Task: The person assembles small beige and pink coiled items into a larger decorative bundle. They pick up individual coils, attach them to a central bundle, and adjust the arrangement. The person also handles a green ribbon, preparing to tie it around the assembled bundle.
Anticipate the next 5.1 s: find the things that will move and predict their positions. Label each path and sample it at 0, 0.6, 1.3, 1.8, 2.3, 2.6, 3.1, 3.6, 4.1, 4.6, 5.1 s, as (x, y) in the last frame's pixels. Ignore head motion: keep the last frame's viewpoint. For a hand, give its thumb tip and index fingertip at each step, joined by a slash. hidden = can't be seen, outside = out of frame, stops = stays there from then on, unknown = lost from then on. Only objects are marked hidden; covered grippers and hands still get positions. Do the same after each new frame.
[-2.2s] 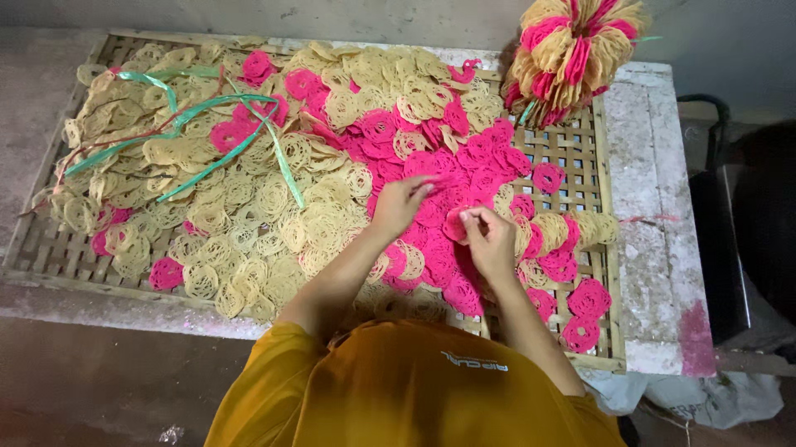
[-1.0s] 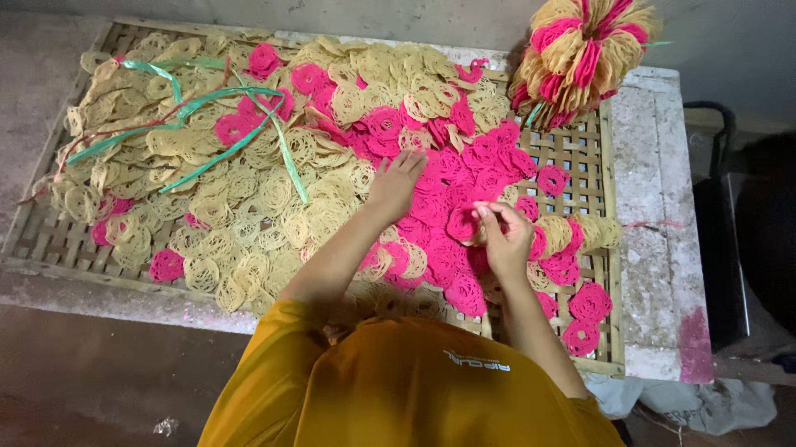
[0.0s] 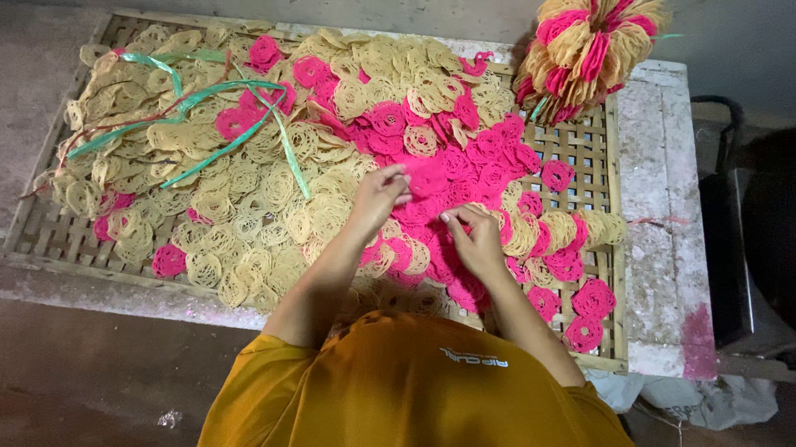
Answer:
pink coil: (424, 178) (438, 193) (444, 197) (459, 204) (463, 217) (461, 222) hidden hidden hidden hidden hidden
beige coil: hidden hidden hidden hidden hidden (364, 168) (427, 191) (443, 197) (451, 199) (456, 221) (455, 216)
left hand: (408, 178)/(413, 170) (424, 200)/(428, 184) (429, 201)/(432, 184) (443, 206)/(456, 197) (450, 201)/(469, 190) (365, 177)/(371, 153) (415, 190)/(427, 180) (431, 201)/(444, 190) (434, 206)/(448, 195) (462, 205)/(471, 193) (409, 240)/(418, 217)
right hand: (445, 217)/(442, 215) (456, 211)/(449, 215) (457, 213)/(449, 217) (460, 215)/(456, 215) (475, 215)/(466, 211) (477, 212)/(472, 211) (446, 215)/(443, 217) (453, 211)/(447, 214) (456, 208)/(450, 209) (467, 209)/(464, 205) (466, 210)/(458, 207)

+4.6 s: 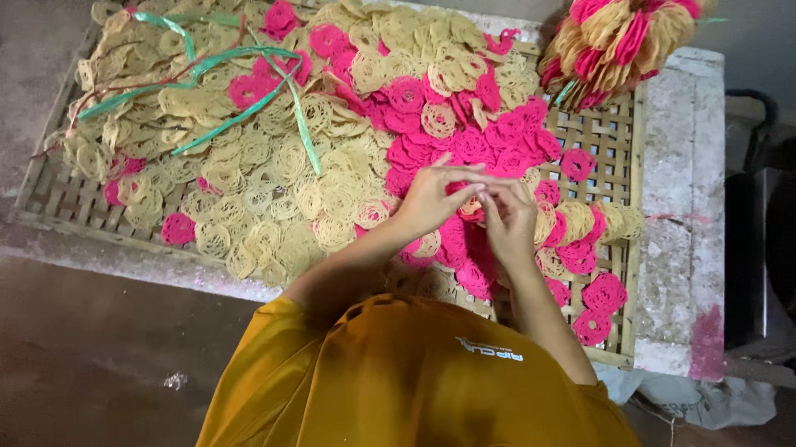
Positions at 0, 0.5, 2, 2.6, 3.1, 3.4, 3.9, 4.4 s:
beige coil: hidden hidden (431, 170) (448, 179) (466, 191) (471, 205) hidden hidden
left hand: (480, 190)/(489, 178) (420, 223)/(431, 200) (420, 168)/(424, 156) (440, 176)/(445, 163) (454, 183)/(472, 174) (472, 183)/(483, 173) (422, 189)/(424, 183) (433, 172)/(444, 160)
right hand: (484, 195)/(481, 190) (482, 195)/(474, 192) (455, 195)/(456, 195) (460, 191)/(460, 193) (468, 198)/(461, 190) (477, 194)/(475, 187) (464, 199)/(463, 195) (455, 197)/(457, 199)

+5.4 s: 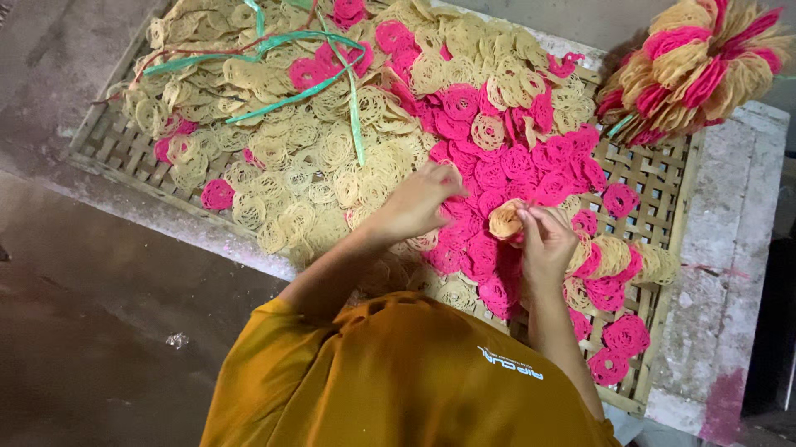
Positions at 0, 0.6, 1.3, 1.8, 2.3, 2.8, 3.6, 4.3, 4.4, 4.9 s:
beige coil: hidden (455, 191) (503, 215) (503, 219) hidden hidden hidden hidden hidden hidden
beige coil: hidden hidden hidden hidden (463, 176) (498, 200) (498, 219) hidden hidden hidden
beige coil: hidden hidden hidden hidden hidden hidden hidden (480, 186) (481, 187) (497, 214)
left hand: (449, 224)/(465, 198) (452, 186)/(461, 178) (493, 198)/(508, 191) (395, 157)/(401, 135) (453, 173)/(459, 159) (483, 196)/(498, 190) (391, 150)/(395, 143) (470, 180)/(468, 176) (474, 181)/(472, 176) (487, 194)/(498, 188)
right hand: (520, 213)/(521, 205) (484, 221)/(483, 222) (528, 210)/(533, 193) (518, 209)/(521, 207) (490, 210)/(490, 211) (495, 210)/(496, 211) (506, 211)/(507, 203) (491, 207)/(492, 211) (490, 206)/(493, 211) (518, 205)/(523, 193)

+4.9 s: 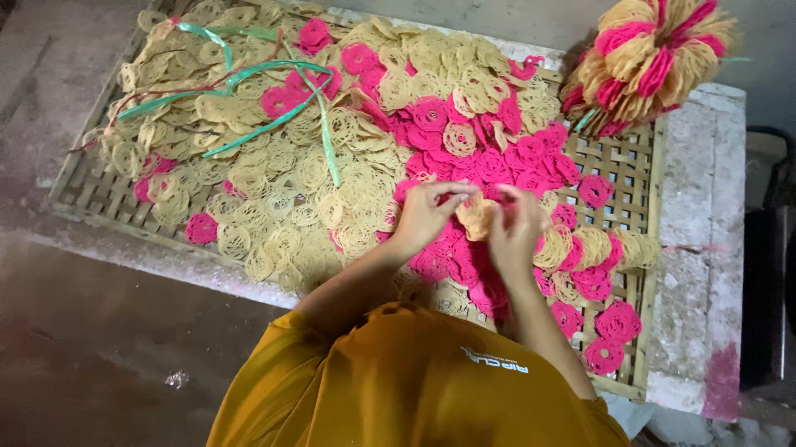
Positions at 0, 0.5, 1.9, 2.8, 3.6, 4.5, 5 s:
beige coil: hidden hidden (472, 201) (478, 225) hidden hidden hidden
pink coil: hidden hidden hidden hidden (485, 183) (482, 209) (482, 217)
left hand: (464, 196)/(473, 189) (360, 123)/(366, 122) (444, 207)/(460, 197) (432, 125)/(419, 94) (467, 187)/(482, 174) (480, 196)/(487, 190) (420, 145)/(443, 126)
right hand: (495, 204)/(498, 191) (491, 212)/(493, 212) (468, 212)/(471, 210) (484, 217)/(484, 212) (483, 198)/(483, 201) (496, 208)/(494, 195) (498, 210)/(495, 207)

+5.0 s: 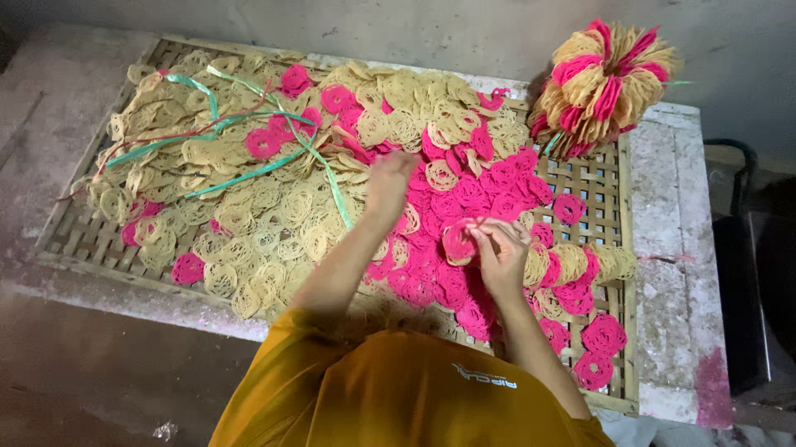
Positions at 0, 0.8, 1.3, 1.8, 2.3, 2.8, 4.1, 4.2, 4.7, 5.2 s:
string of beige and pink coils: (550, 264) (548, 266) (547, 265) (546, 263) (534, 277) (506, 286) (526, 279) stops
pink coil: hidden (456, 210) (460, 230) (461, 247) hidden hidden hidden hidden hidden hidden
pink coil: hidden hidden hidden hidden (403, 200) (409, 251) (433, 259) (433, 258) (421, 240) (426, 261)
left hand: (397, 175)/(418, 156) (444, 216)/(446, 201) (455, 215)/(464, 211) (405, 177)/(417, 170) (391, 199)/(396, 197) (401, 258)/(405, 239) (424, 261)/(434, 254) (423, 258)/(434, 256) (408, 242)/(414, 223) (411, 262)/(427, 249)
right hand: (474, 232)/(472, 229) (456, 223)/(458, 228) (488, 222)/(489, 208) (472, 231)/(469, 232) (454, 239)/(448, 237) (416, 261)/(419, 261) (431, 274)/(431, 270) (435, 271)/(431, 267) (429, 272)/(426, 267) (431, 264)/(437, 260)

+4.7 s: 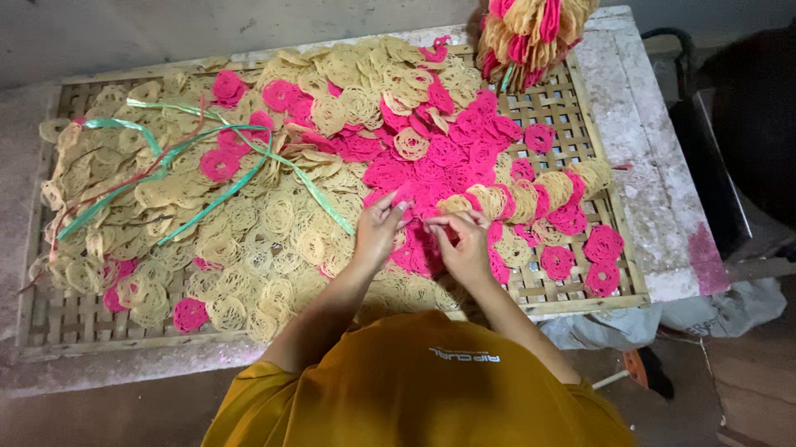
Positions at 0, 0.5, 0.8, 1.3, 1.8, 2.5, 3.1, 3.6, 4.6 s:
string of beige and pink coils: (522, 200) (521, 204) (512, 208) (523, 201) (351, 192) (357, 184) (357, 180) (350, 175) (358, 167)
pink coil: (414, 201) (427, 219) hidden hidden hidden hidden hidden hidden hidden
left hand: (403, 206)/(402, 187) (413, 224)/(424, 207) (408, 217)/(414, 203) (392, 198)/(394, 194) (199, 200)/(194, 195) (209, 188)/(206, 186) (216, 183)/(215, 179) (268, 145)/(274, 142) (217, 176)/(215, 174)
right hand: (433, 228)/(429, 224) (433, 219)/(437, 214) (622, 162)/(617, 139) (658, 138)/(653, 143) (499, 129)/(493, 134) (517, 132)/(512, 130) (526, 122)/(514, 122) (433, 107)/(430, 115) (504, 123)/(497, 128)

